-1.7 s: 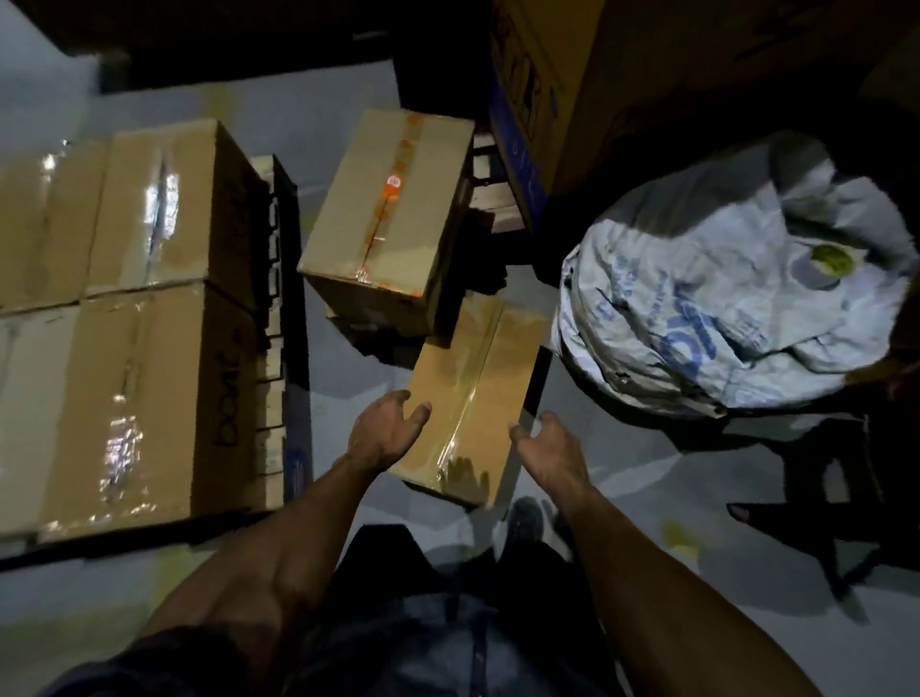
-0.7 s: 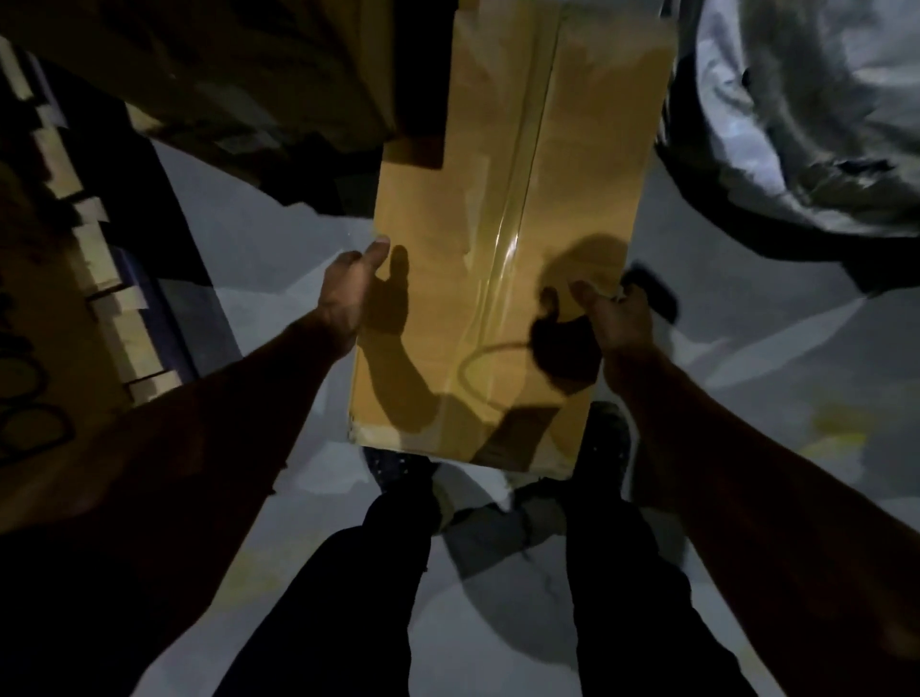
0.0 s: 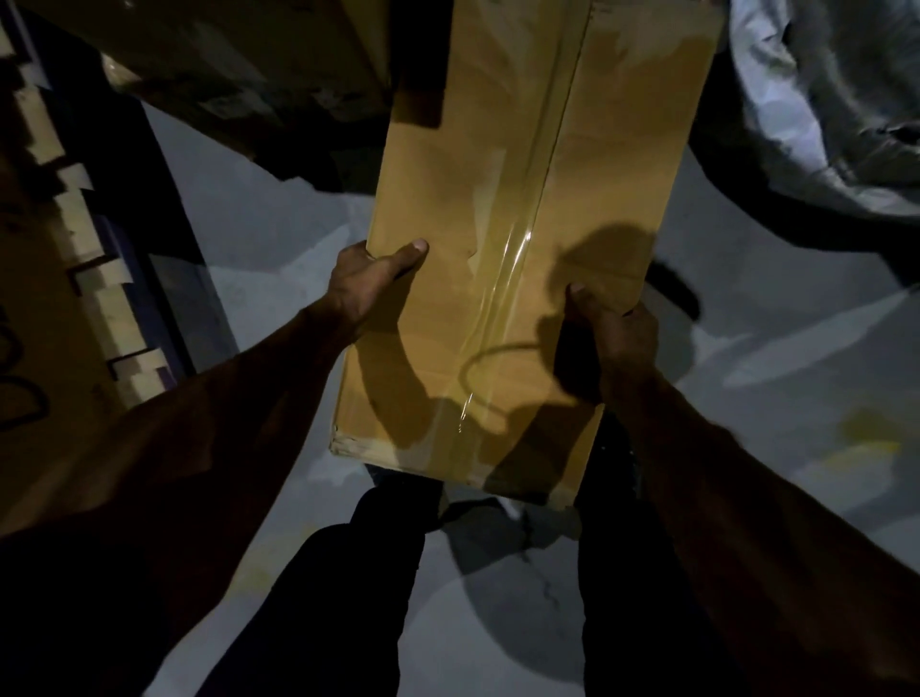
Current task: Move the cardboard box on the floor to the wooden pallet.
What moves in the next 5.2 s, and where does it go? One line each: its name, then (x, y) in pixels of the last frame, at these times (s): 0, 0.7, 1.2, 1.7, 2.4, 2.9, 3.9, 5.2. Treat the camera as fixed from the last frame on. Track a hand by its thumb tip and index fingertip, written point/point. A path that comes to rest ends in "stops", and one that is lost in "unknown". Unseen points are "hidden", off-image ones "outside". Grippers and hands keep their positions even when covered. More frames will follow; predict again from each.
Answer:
tan cardboard box with yellowish tape: (520, 244) (584, 444) outside hidden hidden hidden hidden hidden
left hand: (423, 243)/(399, 248) (443, 339)/(396, 391) outside unknown
right hand: (574, 277)/(585, 287) (737, 406)/(743, 428) unknown

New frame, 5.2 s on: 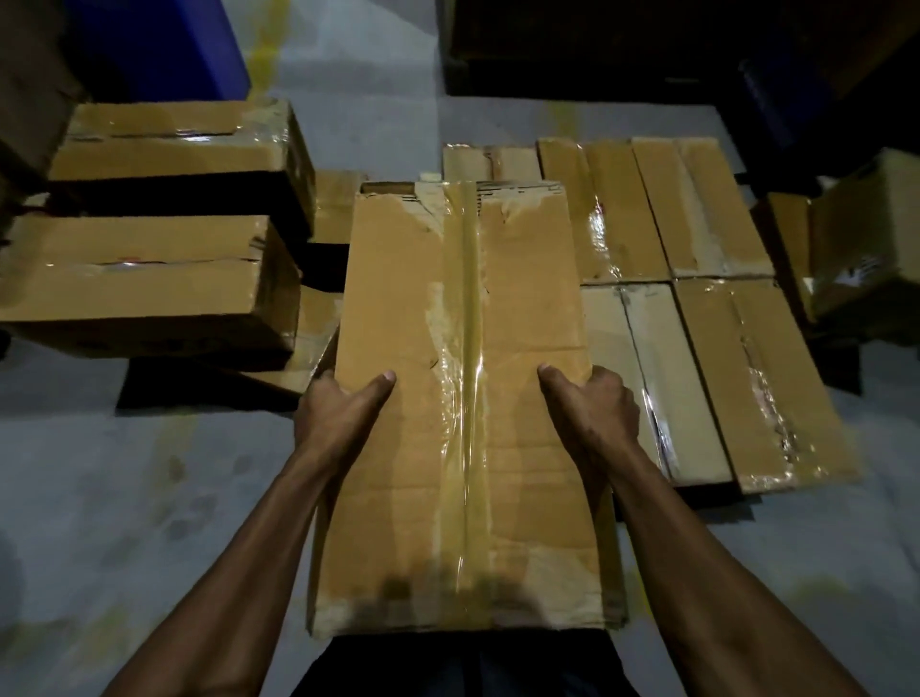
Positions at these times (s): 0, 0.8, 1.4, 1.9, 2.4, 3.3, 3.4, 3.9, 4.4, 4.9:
tan cardboard box with yellowish tape: (466, 402) (508, 432) (508, 406) (508, 400) (512, 389) (512, 380) (512, 379) (520, 390) (512, 393) (512, 393)
left hand: (388, 370)/(359, 375) (476, 407)/(456, 412) (480, 402)/(461, 397) (484, 399)/(460, 392) (502, 459)/(475, 423) (489, 502)/(481, 463) (491, 500)/(481, 462) (500, 516)/(480, 504) (432, 602)/(407, 574) (290, 643)/(273, 615)
right hand: (547, 360)/(569, 382) (570, 403)/(582, 418) (564, 394)/(586, 385) (560, 402)/(585, 379) (571, 467)/(587, 434) (597, 498)/(592, 461) (596, 497)/(591, 460) (576, 526)/(582, 514) (537, 597)/(541, 555) (421, 579)/(430, 532)

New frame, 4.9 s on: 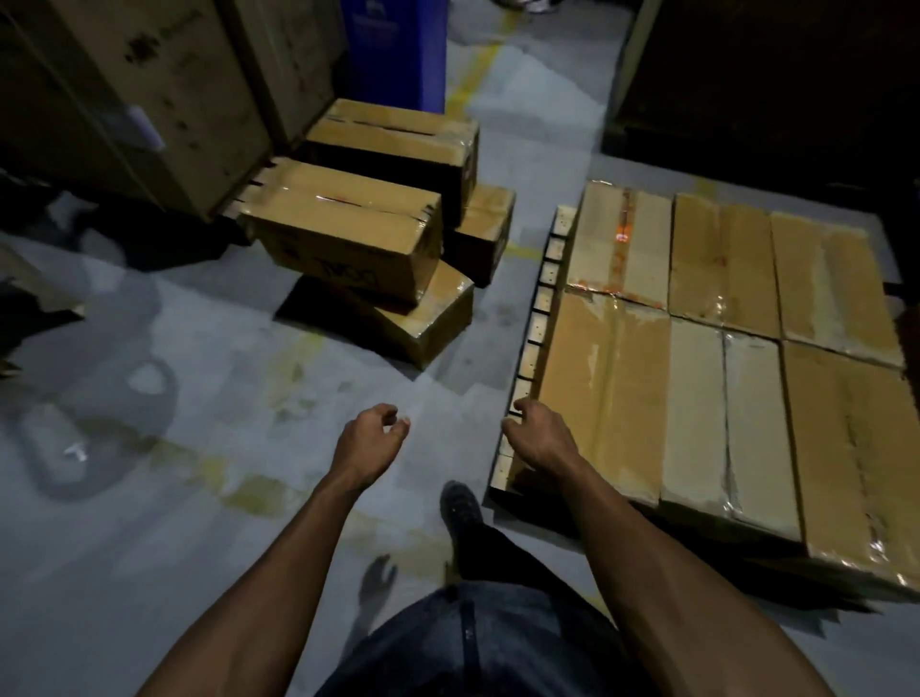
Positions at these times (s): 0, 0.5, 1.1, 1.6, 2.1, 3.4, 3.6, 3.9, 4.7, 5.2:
cardboard box with torn seam and red label: (345, 226) (345, 226) (345, 226) (345, 226) (345, 226) (357, 253) (353, 241) (355, 220) (308, 122) (284, 71)
left hand: (405, 420)/(393, 410) (335, 300)/(331, 307) (267, 208)/(267, 215) (272, 140)/(273, 157) (314, 119)/(316, 127) (351, 175)/(356, 186) (350, 150)/(355, 168) (342, 121)/(329, 126) outside/(217, 30) outside
right hand: (504, 419)/(516, 404) (428, 300)/(437, 296) (346, 225)/(358, 230) (336, 187)/(355, 200) (345, 177)/(361, 195) (337, 204)/(333, 238) (337, 196)/(336, 226) (333, 171)/(330, 206) (268, 35)/(296, 75) outside/(268, 8)

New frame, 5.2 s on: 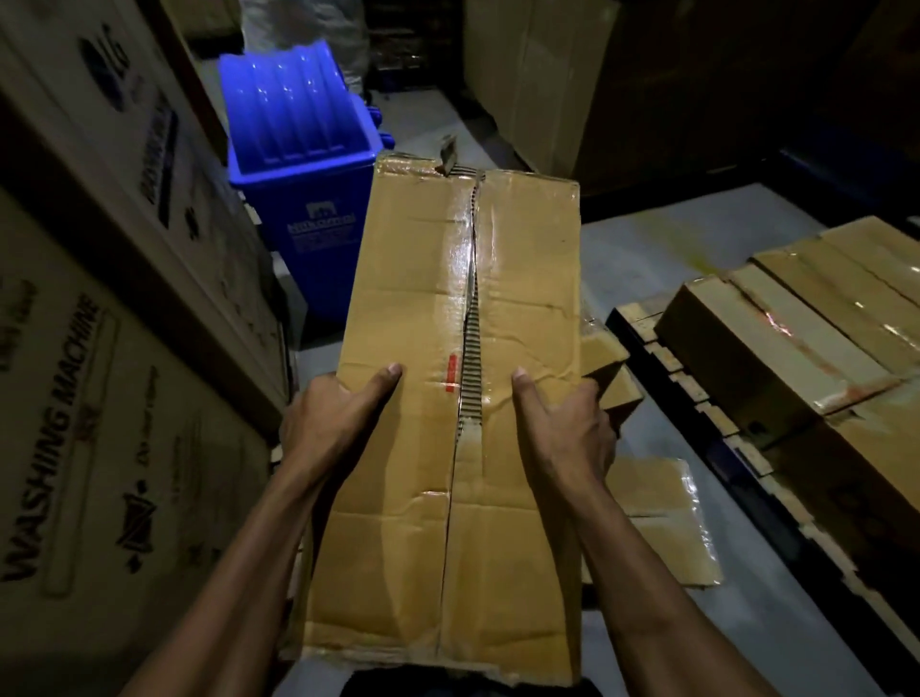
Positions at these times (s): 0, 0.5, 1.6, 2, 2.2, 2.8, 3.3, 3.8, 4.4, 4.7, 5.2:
cardboard box with torn seam and red label: (460, 410) (407, 284) (436, 133) (463, 109) (487, 104) (627, 74) (735, 66) (844, 74) outside outside outside
left hand: (393, 357)/(372, 407) (359, 237)/(349, 274) (424, 98)/(408, 128) (454, 73)/(441, 103) (482, 70)/(468, 94) (627, 38)/(601, 69) (746, 38)/(716, 61) (867, 47)/(834, 65) outside outside outside
right hand: (523, 368)/(567, 385) (456, 246)/(499, 269) (472, 121)/(493, 152) (496, 103)/(515, 132) (522, 96)/(541, 125) (667, 63)/(686, 95) (776, 55)/(779, 88) (883, 70)/(875, 100) outside outside outside

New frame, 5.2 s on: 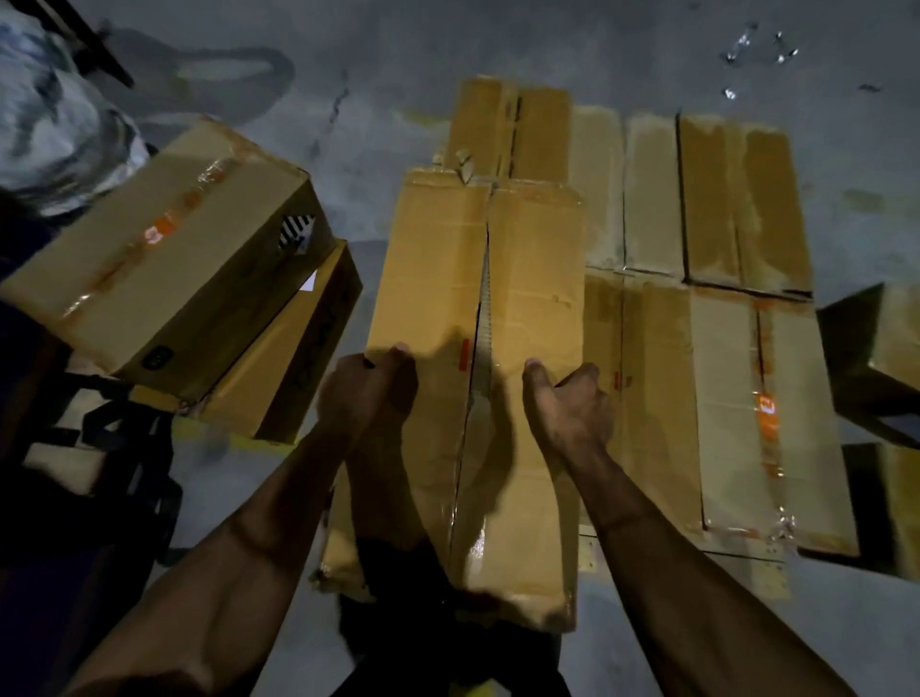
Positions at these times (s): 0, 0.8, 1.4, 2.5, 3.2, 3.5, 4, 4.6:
cardboard box with torn seam and red label: (470, 388) (487, 340) (476, 314) (467, 301) (464, 297) (464, 298) (464, 299) (477, 306)
left hand: (399, 343)/(383, 368) (413, 435)/(390, 454) (416, 464)/(404, 452) (445, 461)/(385, 408) (430, 502)/(415, 414) (428, 501)/(412, 415) (435, 506)/(413, 426) (558, 594)/(531, 563)
right hand: (537, 358)/(575, 374) (538, 477)/(568, 471) (540, 480)/(566, 466) (557, 485)/(596, 460) (526, 522)/(576, 463) (530, 522)/(579, 461) (536, 540)/(574, 470) (687, 695)/(699, 663)

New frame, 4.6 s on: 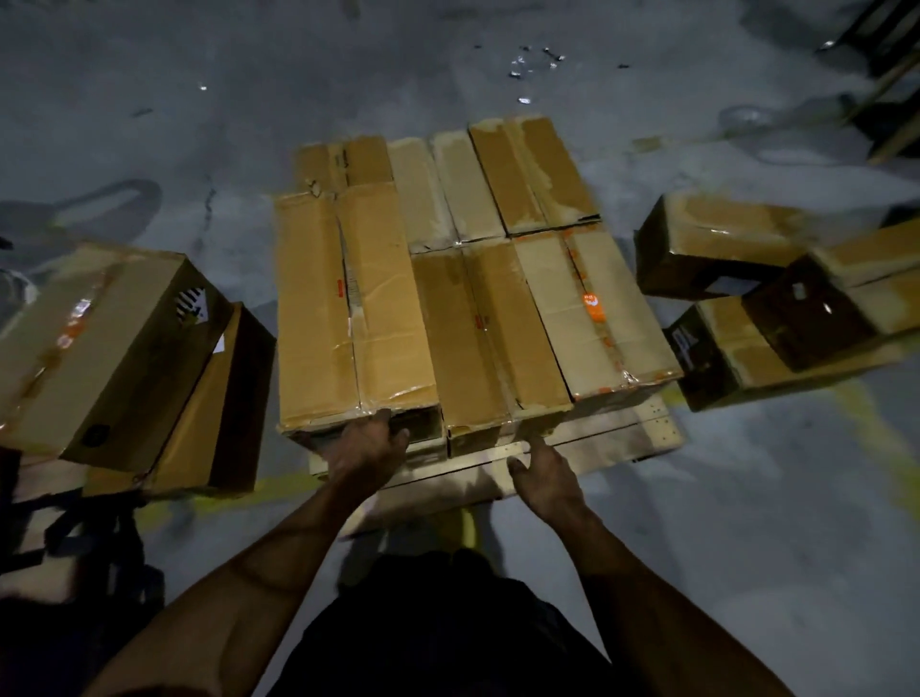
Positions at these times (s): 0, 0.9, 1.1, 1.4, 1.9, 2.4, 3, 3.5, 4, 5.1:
cardboard box with peeled corrugated end: (851, 295) (851, 295) (851, 295) (851, 295) (851, 295) (851, 295) (851, 295) (851, 295) (866, 299) outside
left hand: (406, 427)/(393, 424) (791, 445)/(755, 431) (904, 434)/(856, 423) outside outside outside outside outside outside outside
right hand: (509, 457)/(523, 444) (905, 558)/(915, 555) outside outside outside outside outside outside (918, 236)/(876, 231) outside

